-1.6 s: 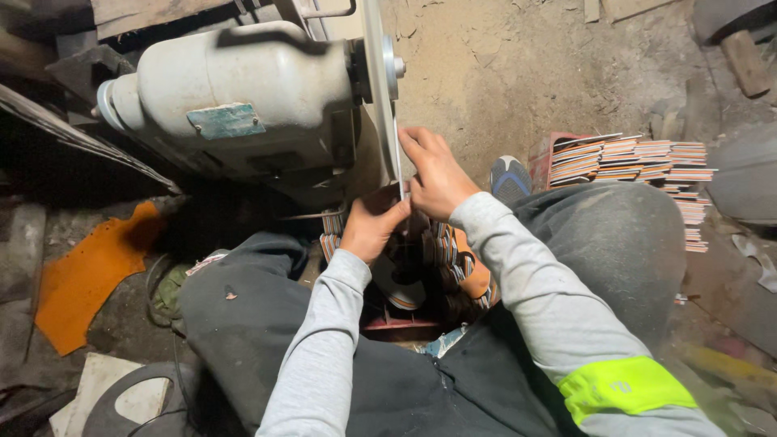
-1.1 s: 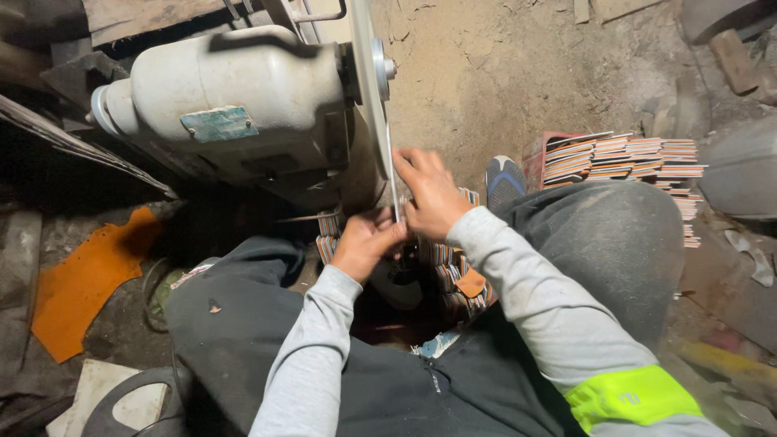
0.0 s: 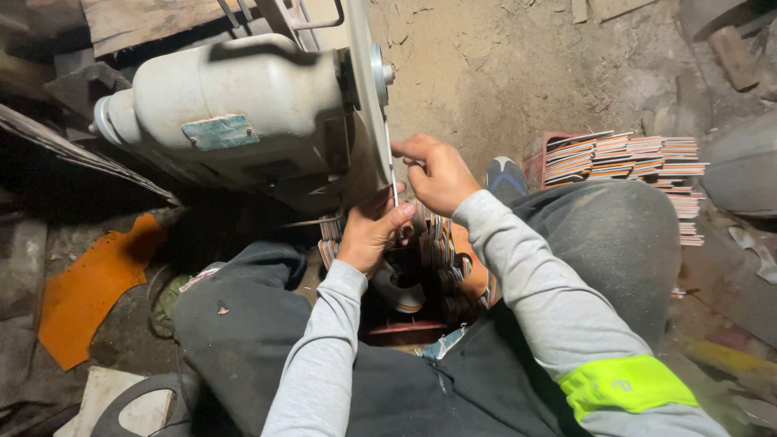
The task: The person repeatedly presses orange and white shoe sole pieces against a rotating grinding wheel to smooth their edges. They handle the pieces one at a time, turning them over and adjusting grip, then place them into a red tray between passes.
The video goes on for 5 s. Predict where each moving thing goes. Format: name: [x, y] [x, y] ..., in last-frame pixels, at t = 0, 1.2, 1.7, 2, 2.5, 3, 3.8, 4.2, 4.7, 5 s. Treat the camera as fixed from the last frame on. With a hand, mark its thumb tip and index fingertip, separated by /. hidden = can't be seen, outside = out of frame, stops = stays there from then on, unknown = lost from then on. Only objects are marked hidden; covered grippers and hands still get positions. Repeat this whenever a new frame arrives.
white curved sole piece: [392, 172] [397, 175] [392, 176] [395, 191] [395, 175] [393, 169] [399, 172] [389, 166] [407, 211] [394, 182]
left hand: [410, 209]/[404, 188] [417, 225]/[407, 189] [411, 223]/[407, 197] [419, 243]/[416, 212] [415, 222]/[412, 196] [408, 215]/[407, 197] [416, 216]/[411, 193] [407, 211]/[405, 194] [431, 270]/[416, 231] [415, 234]/[417, 207]
right hand: [417, 170]/[393, 148] [416, 176]/[401, 160] [419, 179]/[394, 158] [419, 193]/[396, 173] [416, 177]/[398, 156] [419, 177]/[395, 152] [421, 170]/[399, 151] [413, 171]/[390, 151] [429, 207]/[416, 198] [412, 184]/[390, 164]

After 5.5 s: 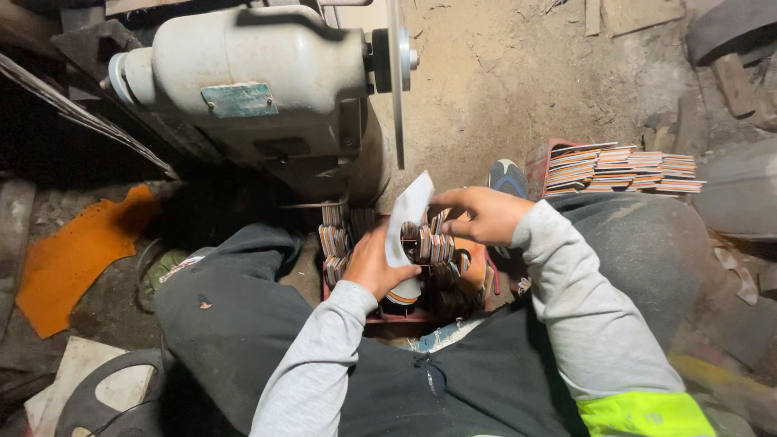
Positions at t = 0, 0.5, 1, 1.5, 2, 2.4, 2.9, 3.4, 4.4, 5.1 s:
white curved sole piece: [406, 218] [421, 208] [425, 174] [404, 154] [417, 186] [424, 172] [406, 154] [415, 206] [404, 192] [435, 237]
left hand: [418, 272]/[391, 215] [401, 242]/[377, 216] [437, 223]/[436, 215] [417, 192]/[421, 188] [416, 244]/[407, 215] [429, 230]/[429, 206] [418, 192]/[416, 203] [409, 256]/[392, 236] [421, 246]/[416, 224] [426, 243]/[419, 241]
right hand: [443, 230]/[429, 204] [453, 208]/[452, 199] [427, 193]/[437, 180] [425, 159]/[407, 117] [459, 197]/[425, 170] [447, 183]/[428, 144] [427, 163]/[407, 118] [453, 221]/[430, 195] [435, 205]/[405, 168] [452, 250]/[447, 234]

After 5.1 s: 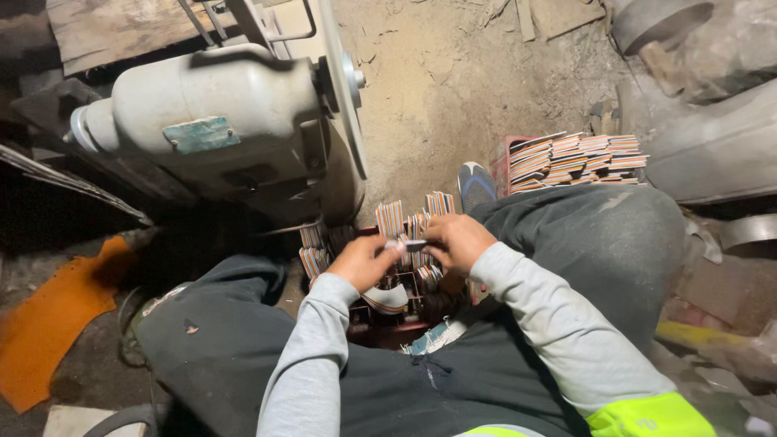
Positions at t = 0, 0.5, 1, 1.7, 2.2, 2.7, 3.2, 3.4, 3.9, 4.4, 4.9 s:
white curved sole piece: [410, 244] [440, 232] [439, 229] [378, 233] [386, 243] hidden hidden hidden hidden hidden hidden
small stack of orange and white sole pieces: hidden hidden hidden [375, 236] [384, 246] [370, 236] [388, 238] [398, 236] [403, 245] hidden hidden
white curved sole piece: [387, 296] [387, 296] [387, 296] [387, 296] [387, 296] [387, 296] [387, 296] [387, 296] [387, 296] [362, 278] [376, 245]
left hand: [401, 250]/[396, 250] [405, 256]/[389, 241] [408, 251]/[390, 232] [351, 215]/[353, 203] [361, 219]/[365, 215] [380, 226]/[373, 238] [388, 240]/[378, 227] [398, 240]/[388, 229] [395, 235]/[382, 214] [354, 266]/[336, 246] [370, 274]/[347, 244]
right hand: [429, 254]/[422, 239] [443, 254]/[461, 220] [445, 253]/[458, 237] [391, 249]/[373, 223] [390, 264]/[381, 232] [393, 264]/[394, 246] [403, 234]/[407, 226] [407, 230]/[410, 224] [414, 275]/[416, 265] [369, 293]/[370, 287] [370, 266]/[384, 243]

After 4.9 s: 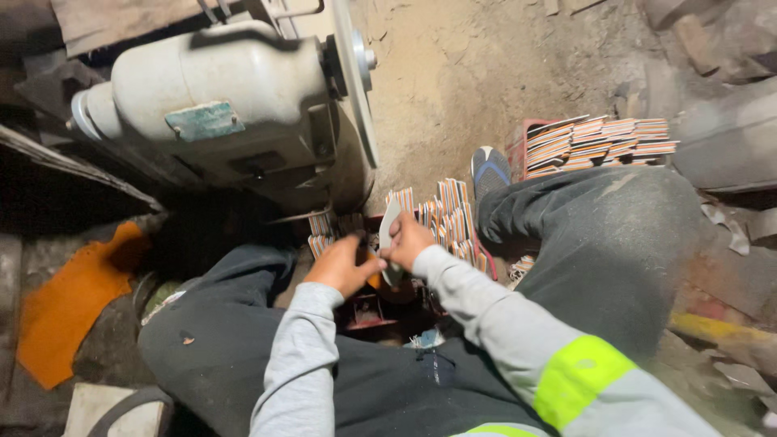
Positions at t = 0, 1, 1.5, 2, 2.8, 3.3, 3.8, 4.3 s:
white curved sole piece: [388, 233] [371, 163] [398, 191] [377, 168] [384, 165] [394, 232] [422, 253] [388, 269]
left hand: [383, 262]/[359, 231] [390, 195]/[386, 178] [405, 242]/[389, 210] [399, 216]/[393, 192] [403, 220]/[399, 198] [417, 282]/[396, 257] [385, 250]/[394, 251] [363, 247]/[367, 236]
right hand: [382, 254]/[396, 232] [393, 170]/[372, 134] [409, 182]/[402, 169] [398, 169]/[376, 139] [408, 175]/[384, 146] [416, 238]/[395, 213] [422, 248]/[407, 238] [396, 273]/[384, 257]

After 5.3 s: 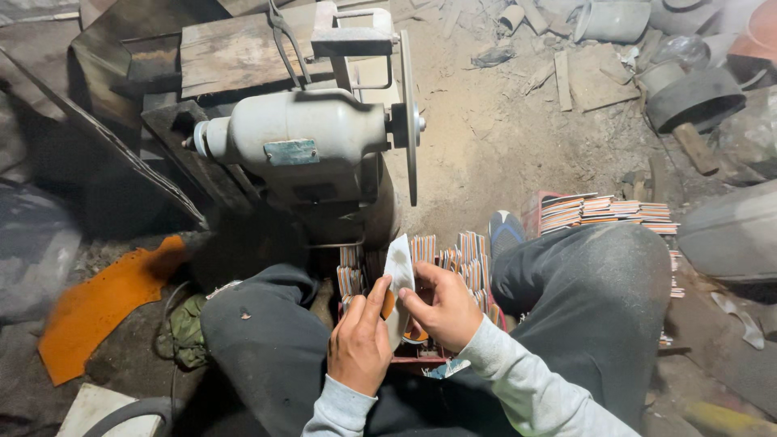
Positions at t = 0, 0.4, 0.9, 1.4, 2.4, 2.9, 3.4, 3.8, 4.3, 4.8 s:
white curved sole piece: [398, 286] [426, 303] [445, 218] [424, 197] [425, 192] [420, 202] [430, 196] [420, 195] [433, 253] [442, 221]
left hand: [376, 319]/[384, 274] [391, 302]/[396, 278] [447, 271]/[433, 243] [432, 232]/[434, 224] [435, 233]/[437, 225] [429, 246]/[433, 237] [438, 242]/[436, 227] [430, 231]/[432, 229] [474, 303]/[451, 285] [449, 261]/[438, 240]
right hand: [399, 292]/[397, 290] [432, 294]/[426, 289] [448, 213]/[451, 206] [437, 210]/[424, 179] [441, 204]/[425, 169] [428, 223]/[419, 186] [441, 214]/[426, 185] [427, 210]/[416, 175] [457, 274]/[438, 240] [461, 196]/[450, 203]

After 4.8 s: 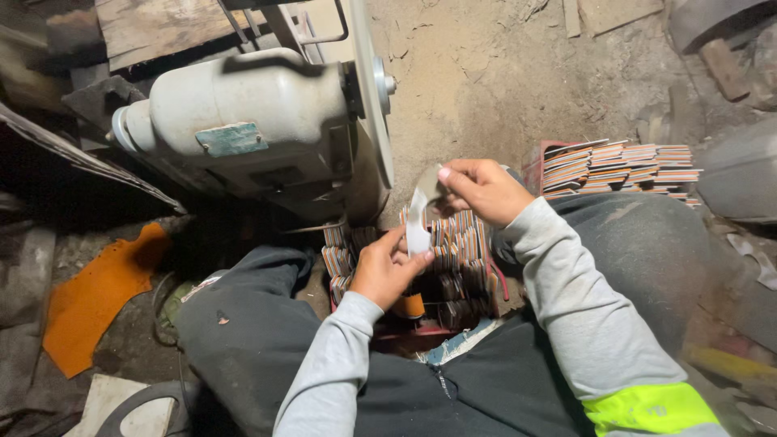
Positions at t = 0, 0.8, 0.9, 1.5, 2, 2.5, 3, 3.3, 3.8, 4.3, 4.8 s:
white curved sole piece: [420, 209] [400, 219] [408, 218] [399, 196] [404, 196] [409, 221] [400, 188] [410, 231] [426, 208] [404, 172] [397, 186]
left hand: [429, 256]/[418, 228] [409, 246]/[415, 238] [414, 259]/[409, 241] [403, 229]/[416, 224] [410, 230]/[415, 221] [417, 262]/[412, 240] [404, 220]/[411, 220] [410, 268]/[398, 233] [425, 258]/[392, 222] [419, 225]/[415, 206] [411, 235]/[415, 219]
right hand: [440, 179]/[429, 186] [422, 208]/[402, 189] [435, 216]/[412, 205] [417, 194]/[397, 168] [417, 196]/[404, 170] [435, 232]/[417, 212] [417, 191]/[397, 162] [452, 215]/[424, 209] [436, 218]/[446, 208] [426, 187]/[407, 161] [414, 211]/[398, 173]

